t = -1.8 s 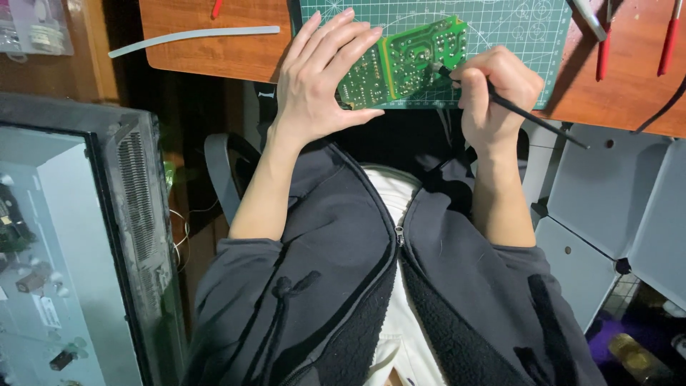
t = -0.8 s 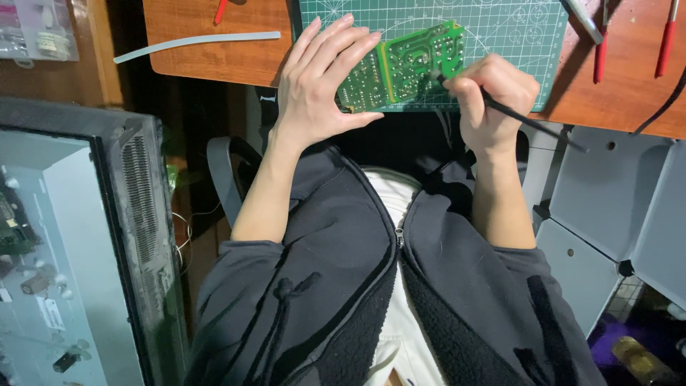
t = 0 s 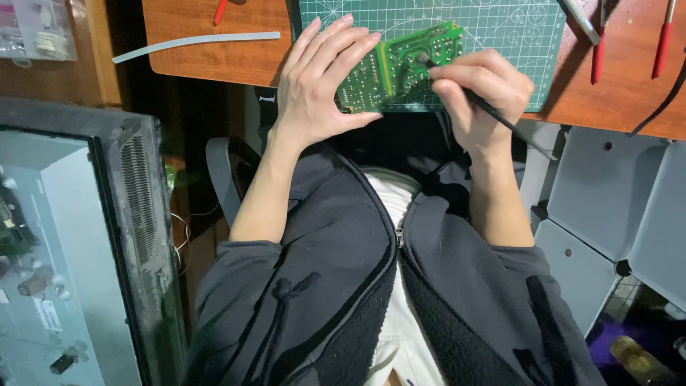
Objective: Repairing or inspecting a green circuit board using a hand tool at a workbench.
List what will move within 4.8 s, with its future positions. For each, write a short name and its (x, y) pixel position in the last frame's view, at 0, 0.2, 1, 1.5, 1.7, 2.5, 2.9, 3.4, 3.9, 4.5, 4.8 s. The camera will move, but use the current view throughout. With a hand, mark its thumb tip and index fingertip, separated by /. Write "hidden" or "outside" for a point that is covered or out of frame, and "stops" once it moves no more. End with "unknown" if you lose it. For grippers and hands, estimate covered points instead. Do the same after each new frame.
thin black brush: (486, 107) (473, 117) (482, 115) (470, 107) (481, 110) (471, 106) (486, 111) (479, 103) (490, 108) (471, 111) (475, 108)
right hand: (438, 74)/(433, 74) (425, 83)/(430, 99) (430, 85)/(431, 105) (436, 91)/(418, 80) (467, 77)/(424, 92) (434, 81)/(423, 91) (443, 77)/(430, 100) (453, 73)/(432, 85) (452, 75)/(427, 96) (434, 83)/(423, 91) (446, 81)/(428, 85)

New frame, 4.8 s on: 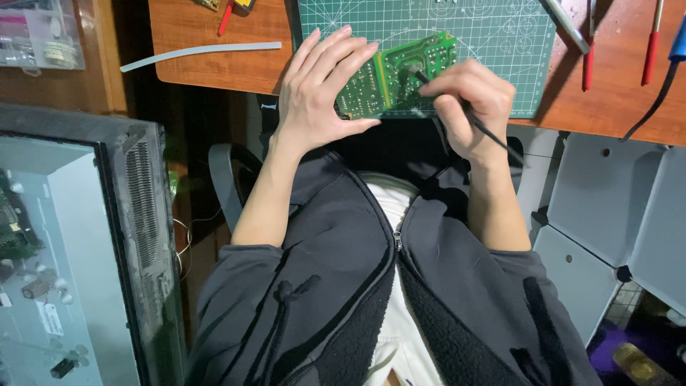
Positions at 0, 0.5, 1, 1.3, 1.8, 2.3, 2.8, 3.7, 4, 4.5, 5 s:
thin black brush: (469, 115) (483, 115) (489, 108) (479, 103) (483, 106) stops
right hand: (441, 89)/(424, 92) (442, 88)/(423, 95) (443, 81)/(429, 105) (444, 80)/(434, 92) (462, 77)/(431, 96) (462, 81)/(430, 97) (449, 80)/(428, 98) (446, 79)/(428, 98) (444, 80)/(429, 98) stops

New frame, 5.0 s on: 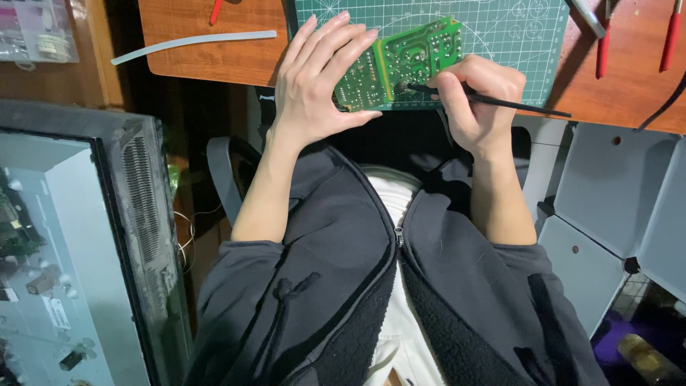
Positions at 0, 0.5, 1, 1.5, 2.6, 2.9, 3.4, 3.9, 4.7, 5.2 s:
right hand: (443, 69)/(432, 88) (444, 68)/(431, 88) (444, 68)/(431, 88) (445, 68)/(432, 88) (466, 66)/(433, 87) (466, 68)/(433, 85) (454, 68)/(434, 90) (449, 68)/(434, 93) stops

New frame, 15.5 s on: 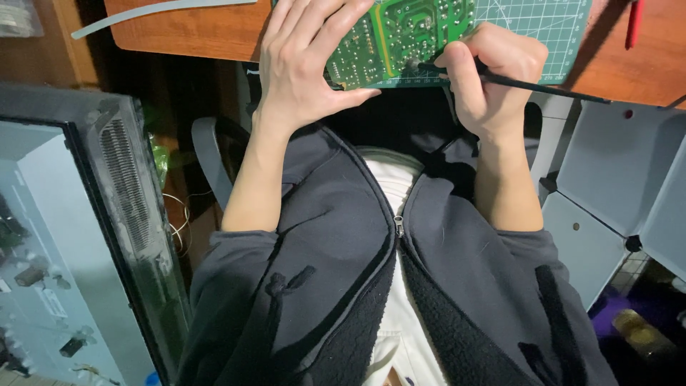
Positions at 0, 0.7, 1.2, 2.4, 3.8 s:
thin black brush: (511, 83) (515, 79) (528, 76) (517, 77) (515, 79)
right hand: (454, 40)/(444, 66) (464, 35)/(444, 68) (481, 36)/(444, 65) (473, 36)/(439, 64) (466, 34)/(441, 65)

